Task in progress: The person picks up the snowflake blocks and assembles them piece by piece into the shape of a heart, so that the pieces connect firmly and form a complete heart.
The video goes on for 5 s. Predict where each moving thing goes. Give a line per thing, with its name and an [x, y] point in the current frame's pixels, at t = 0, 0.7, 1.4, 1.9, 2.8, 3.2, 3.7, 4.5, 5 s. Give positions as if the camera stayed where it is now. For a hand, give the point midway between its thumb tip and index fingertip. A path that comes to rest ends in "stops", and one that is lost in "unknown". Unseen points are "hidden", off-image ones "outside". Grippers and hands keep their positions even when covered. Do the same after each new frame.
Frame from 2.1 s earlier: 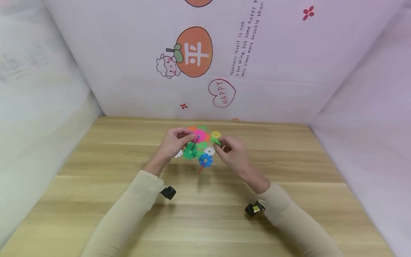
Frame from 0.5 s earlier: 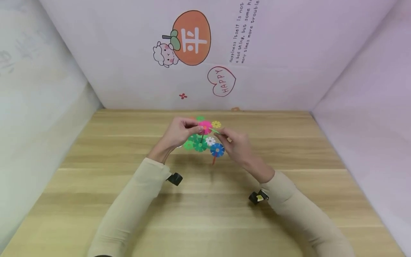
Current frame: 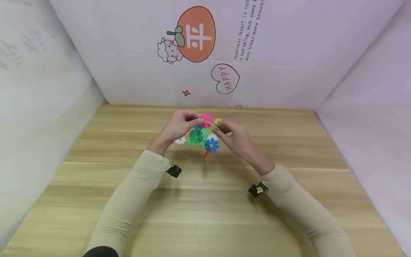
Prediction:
multicolored snowflake block chain: [200, 135] [190, 131] [193, 136] [185, 130] [189, 134] [188, 134] [185, 133] stops
light green snowflake block: [214, 126] [205, 128] [207, 130] [218, 129] [209, 127] [207, 129] [204, 129] [202, 135] [202, 134]
left hand: [207, 122] [200, 119] [203, 124] [195, 117] [202, 122] [202, 123] [203, 123] [204, 127] [201, 124]
right hand: [218, 131] [211, 133] [208, 130] [218, 130] [212, 128] [210, 130] stops

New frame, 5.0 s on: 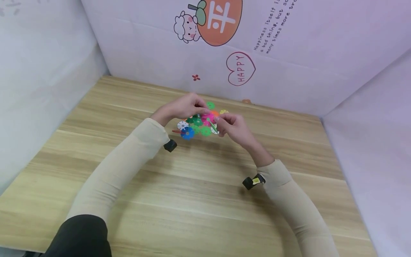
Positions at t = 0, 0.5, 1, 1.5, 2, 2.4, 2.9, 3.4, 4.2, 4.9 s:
multicolored snowflake block chain: [193, 121] [194, 122] [195, 124] [199, 124] [197, 123] [196, 122] [195, 122] [193, 121] [194, 122] [229, 104]
light green snowflake block: [213, 126] [213, 123] [215, 122] [216, 123] [216, 123] [218, 122] [218, 122] [212, 125] [212, 127] [233, 124]
left hand: [213, 114] [211, 114] [212, 116] [212, 112] [211, 112] [212, 112] [211, 112] [211, 115] [217, 117] [189, 120]
right hand: [218, 123] [216, 127] [221, 126] [220, 129] [220, 128] [222, 125] [220, 124] [216, 129] [217, 125] [239, 123]

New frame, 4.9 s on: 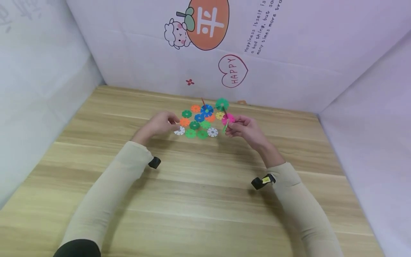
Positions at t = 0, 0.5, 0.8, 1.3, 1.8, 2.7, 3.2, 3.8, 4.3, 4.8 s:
multicolored snowflake block chain: [222, 106] [228, 104] [228, 103] [233, 96] [232, 98] [232, 98] [229, 99] [232, 97] [231, 98] [224, 93]
light green snowflake block: [227, 126] [229, 125] [230, 124] [226, 120] [225, 122] [226, 123] [222, 123] [224, 121] [223, 121] [223, 116]
white snowflake block: [180, 131] [180, 129] [182, 126] [212, 129] [215, 130] [217, 130] [214, 129] [216, 128] [216, 127] [217, 123]
left hand: [183, 124] [183, 129] [186, 125] [212, 131] [216, 131] [217, 131] [214, 129] [217, 129] [217, 127] [217, 125]
right hand: [232, 125] [235, 123] [236, 121] [236, 117] [235, 118] [233, 120] [230, 120] [232, 119] [230, 120] [224, 126]

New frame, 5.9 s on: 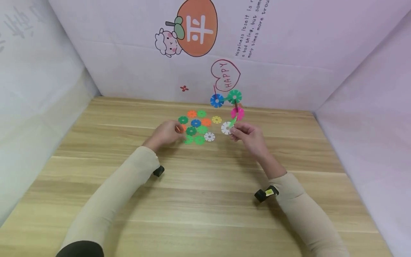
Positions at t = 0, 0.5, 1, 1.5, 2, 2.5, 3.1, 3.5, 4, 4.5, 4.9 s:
multicolored snowflake block chain: [234, 99] [235, 100] [232, 100] [226, 97] [222, 95] [221, 95] [223, 96] [221, 97] [224, 98] [226, 98] [228, 97]
light green snowflake block: [232, 123] [234, 124] [231, 123] [224, 121] [221, 117] [220, 117] [220, 118] [220, 120] [223, 120] [228, 120] [230, 121]
white snowflake block: [227, 128] [228, 129] [226, 129] [218, 127] [215, 124] [214, 124] [214, 126] [214, 128] [218, 127] [222, 127] [224, 126]
orange snowflake block: [184, 128] [183, 128] [183, 129] [201, 134] [207, 133] [207, 133] [211, 135] [211, 134] [215, 135] [219, 135] [221, 135]
left hand: [187, 133] [184, 129] [185, 128] [203, 138] [208, 138] [209, 137] [211, 138] [212, 138] [208, 139] [189, 135] [191, 139]
right hand: [235, 129] [237, 129] [234, 130] [226, 128] [223, 127] [221, 127] [221, 127] [220, 130] [225, 129] [230, 128] [232, 128]

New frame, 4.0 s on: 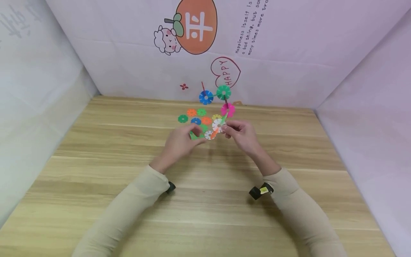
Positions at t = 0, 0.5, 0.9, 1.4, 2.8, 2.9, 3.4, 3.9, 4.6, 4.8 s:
multicolored snowflake block chain: [224, 96] [227, 96] [228, 95] [228, 95] [230, 91] [230, 92] [229, 94] [230, 95] [234, 95] [233, 96]
light green snowflake block: [223, 119] [228, 119] [230, 119] [229, 117] [227, 114] [227, 114] [224, 116] [227, 117] [234, 116] [234, 117]
white snowflake block: [218, 126] [223, 125] [225, 125] [224, 124] [220, 120] [219, 120] [218, 122] [221, 122] [228, 122] [228, 123]
orange snowflake block: [215, 133] [219, 133] [222, 133] [221, 132] [216, 128] [215, 128] [214, 129] [217, 129] [225, 130] [226, 131]
light green snowflake block: [188, 138] [188, 138] [190, 137] [193, 134] [208, 135] [207, 135] [205, 133] [210, 135] [219, 137] [221, 138]
left hand: [208, 137] [189, 134] [191, 138] [195, 136] [211, 137] [211, 137] [209, 137] [206, 139] stops
right hand: [226, 127] [230, 126] [233, 126] [232, 125] [228, 123] [227, 123] [225, 126] [228, 124] [236, 124] [237, 124]

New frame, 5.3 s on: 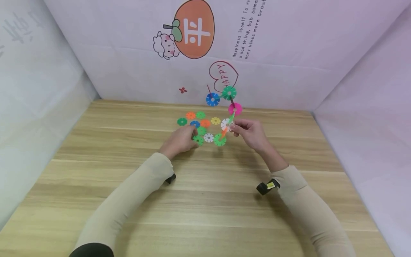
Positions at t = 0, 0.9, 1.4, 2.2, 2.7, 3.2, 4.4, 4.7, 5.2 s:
multicolored snowflake block chain: [231, 99] [236, 95] [233, 94] [231, 97] [235, 98] [229, 102] [220, 109] [204, 102] [183, 99]
light green snowflake block: [231, 119] [232, 114] [229, 113] [228, 115] [232, 116] [229, 119] [222, 122] [204, 118] [169, 110]
white snowflake block: [226, 125] [226, 120] [223, 119] [222, 122] [226, 123] [223, 127] [216, 130] hidden hidden
orange snowflake block: [224, 133] [220, 126] [218, 126] [217, 129] [222, 130] [221, 135] [216, 138] hidden hidden
light green snowflake block: [220, 140] [214, 133] [211, 133] [211, 135] [216, 137] [216, 143] [212, 146] [198, 146] hidden
light green snowflake block: [198, 140] [207, 141] [206, 140] [207, 141] [212, 143] [213, 151] [211, 154] [196, 152] hidden
left hand: [202, 141] [208, 143] [208, 143] [211, 145] [211, 137] [207, 107] [217, 108] [211, 110] [199, 112]
right hand: [235, 126] [233, 122] [230, 121] [228, 124] [232, 125] [230, 130] [222, 129] [226, 125] [219, 130]

